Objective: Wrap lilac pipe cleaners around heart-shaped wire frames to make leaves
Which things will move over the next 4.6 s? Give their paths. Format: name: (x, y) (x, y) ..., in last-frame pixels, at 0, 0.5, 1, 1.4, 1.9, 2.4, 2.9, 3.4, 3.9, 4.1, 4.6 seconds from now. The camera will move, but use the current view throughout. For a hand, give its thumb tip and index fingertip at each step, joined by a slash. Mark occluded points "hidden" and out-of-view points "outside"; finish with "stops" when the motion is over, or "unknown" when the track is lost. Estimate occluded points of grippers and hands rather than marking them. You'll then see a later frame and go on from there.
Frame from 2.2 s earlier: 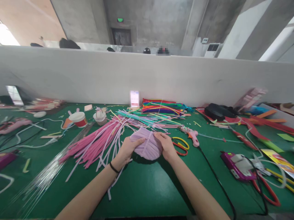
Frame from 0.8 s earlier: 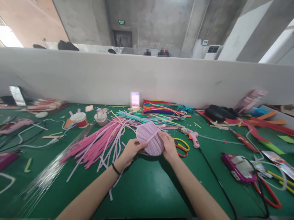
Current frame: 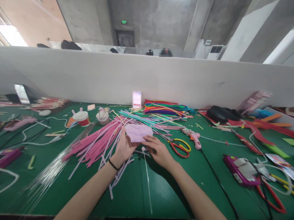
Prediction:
lilac pipe-cleaner leaf on wire frame: (138, 133) (137, 131) (139, 133) (137, 131) (134, 129) stops
scissors with red and yellow handles: (177, 145) (177, 145) (177, 145) (177, 145) (172, 143) (172, 145) (176, 143) (170, 144) stops
left hand: (129, 127)/(139, 126) (131, 130)/(133, 126) (135, 132)/(140, 129) (132, 129)/(138, 126) (129, 128)/(136, 124) (125, 127)/(133, 122) (125, 127)/(134, 122) (132, 131)/(137, 125) stops
right hand: (149, 149)/(141, 143) (157, 136)/(154, 139) (151, 139)/(151, 144) (181, 148)/(179, 141) (175, 147)/(173, 137) (168, 155)/(160, 143) (180, 153)/(163, 139) (165, 147)/(164, 134) (163, 147)/(159, 136) stops

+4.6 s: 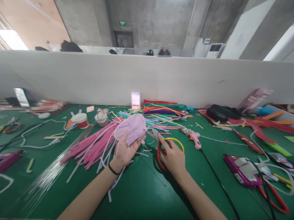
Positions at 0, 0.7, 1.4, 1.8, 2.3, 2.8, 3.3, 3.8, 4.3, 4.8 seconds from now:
scissors with red and yellow handles: (165, 147) (163, 147) (161, 141) (159, 140) (160, 143) (162, 137) (160, 143) (160, 146) stops
left hand: (129, 131)/(137, 126) (129, 132)/(136, 127) (127, 131)/(135, 127) (127, 130)/(133, 125) (124, 130)/(132, 125) (123, 129)/(132, 124) (123, 128)/(130, 123) (125, 129)/(134, 124) (127, 131)/(135, 125) (127, 131)/(135, 126)
right hand: (162, 147)/(159, 135) (160, 148)/(159, 135) (162, 142)/(160, 133) (161, 140)/(160, 135) (161, 141)/(161, 141) (158, 143)/(163, 133) (161, 146)/(161, 134) (160, 147)/(155, 135) stops

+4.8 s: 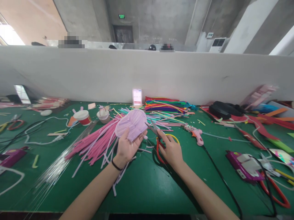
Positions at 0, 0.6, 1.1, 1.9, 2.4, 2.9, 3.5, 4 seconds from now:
scissors with red and yellow handles: (163, 142) (162, 143) (163, 143) (163, 139) (162, 136) (161, 137) (166, 137) (167, 139)
left hand: (130, 128)/(137, 123) (134, 130)/(139, 121) (135, 135)/(141, 124) (134, 133)/(141, 123) (134, 132)/(139, 124) stops
right hand: (160, 143)/(159, 130) (160, 146)/(158, 132) (160, 145)/(159, 132) (162, 140)/(160, 130) (162, 136)/(162, 132) (162, 136)/(162, 135) (161, 142)/(165, 135) (160, 146)/(165, 135)

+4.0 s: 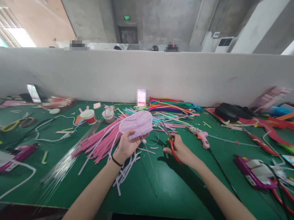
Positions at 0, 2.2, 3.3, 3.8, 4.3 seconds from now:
lilac pipe-cleaner leaf on wire frame: (137, 125) (138, 144) hidden hidden (139, 142)
scissors with red and yellow handles: (171, 141) (167, 146) (167, 144) (167, 142) (167, 140)
left hand: (136, 132)/(138, 121) (139, 128)/(146, 125) unknown
right hand: (165, 147)/(170, 136) (164, 147)/(161, 136) (165, 144)/(160, 135) (166, 143)/(171, 138) (167, 139)/(171, 139)

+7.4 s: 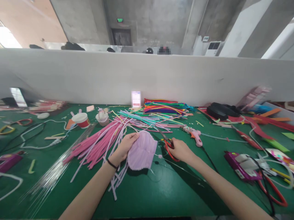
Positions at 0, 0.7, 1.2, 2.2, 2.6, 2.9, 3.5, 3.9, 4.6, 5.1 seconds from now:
lilac pipe-cleaner leaf on wire frame: (142, 151) (140, 158) (139, 165) (139, 167) (139, 167) (139, 167) (139, 165) (140, 164) (143, 163) (143, 165)
left hand: (141, 136)/(143, 136) (143, 138)/(144, 142) (148, 156)/(149, 146) (150, 158)/(150, 148) (149, 158)/(150, 147) (149, 158)/(150, 147) (149, 156)/(149, 146) (150, 154)/(150, 143) (152, 151)/(150, 145) (151, 146)/(148, 149)
right hand: (168, 146)/(172, 147) (155, 139)/(155, 146) (147, 145)/(149, 148) (151, 146)/(151, 150) (151, 148)/(151, 151) (151, 149)/(151, 151) (150, 148)/(151, 150) (151, 148)/(152, 150) (151, 144)/(154, 149) (151, 144)/(153, 148)

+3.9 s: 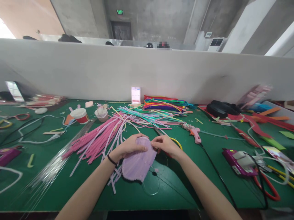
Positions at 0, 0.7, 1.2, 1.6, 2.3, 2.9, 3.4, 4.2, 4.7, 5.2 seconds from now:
lilac pipe-cleaner leaf on wire frame: (139, 159) (142, 159) (142, 161) (141, 162) (139, 167) (144, 131) (144, 132) (148, 132) (153, 126) (155, 131)
left hand: (149, 150)/(149, 139) (151, 147)/(149, 142) (150, 143)/(147, 145) (150, 142)/(147, 146) (151, 144)/(149, 148) (132, 125)/(136, 120) (138, 132)/(141, 129) (139, 129)/(145, 128) (144, 134)/(146, 128) (146, 135)/(148, 129)
right hand: (150, 144)/(150, 146) (150, 140)/(152, 145) (150, 140)/(152, 144) (152, 143)/(153, 147) (153, 148)/(152, 151) (161, 128)/(159, 130) (160, 131)/(160, 135) (161, 130)/(158, 132) (160, 132)/(167, 121) (164, 131)/(163, 130)

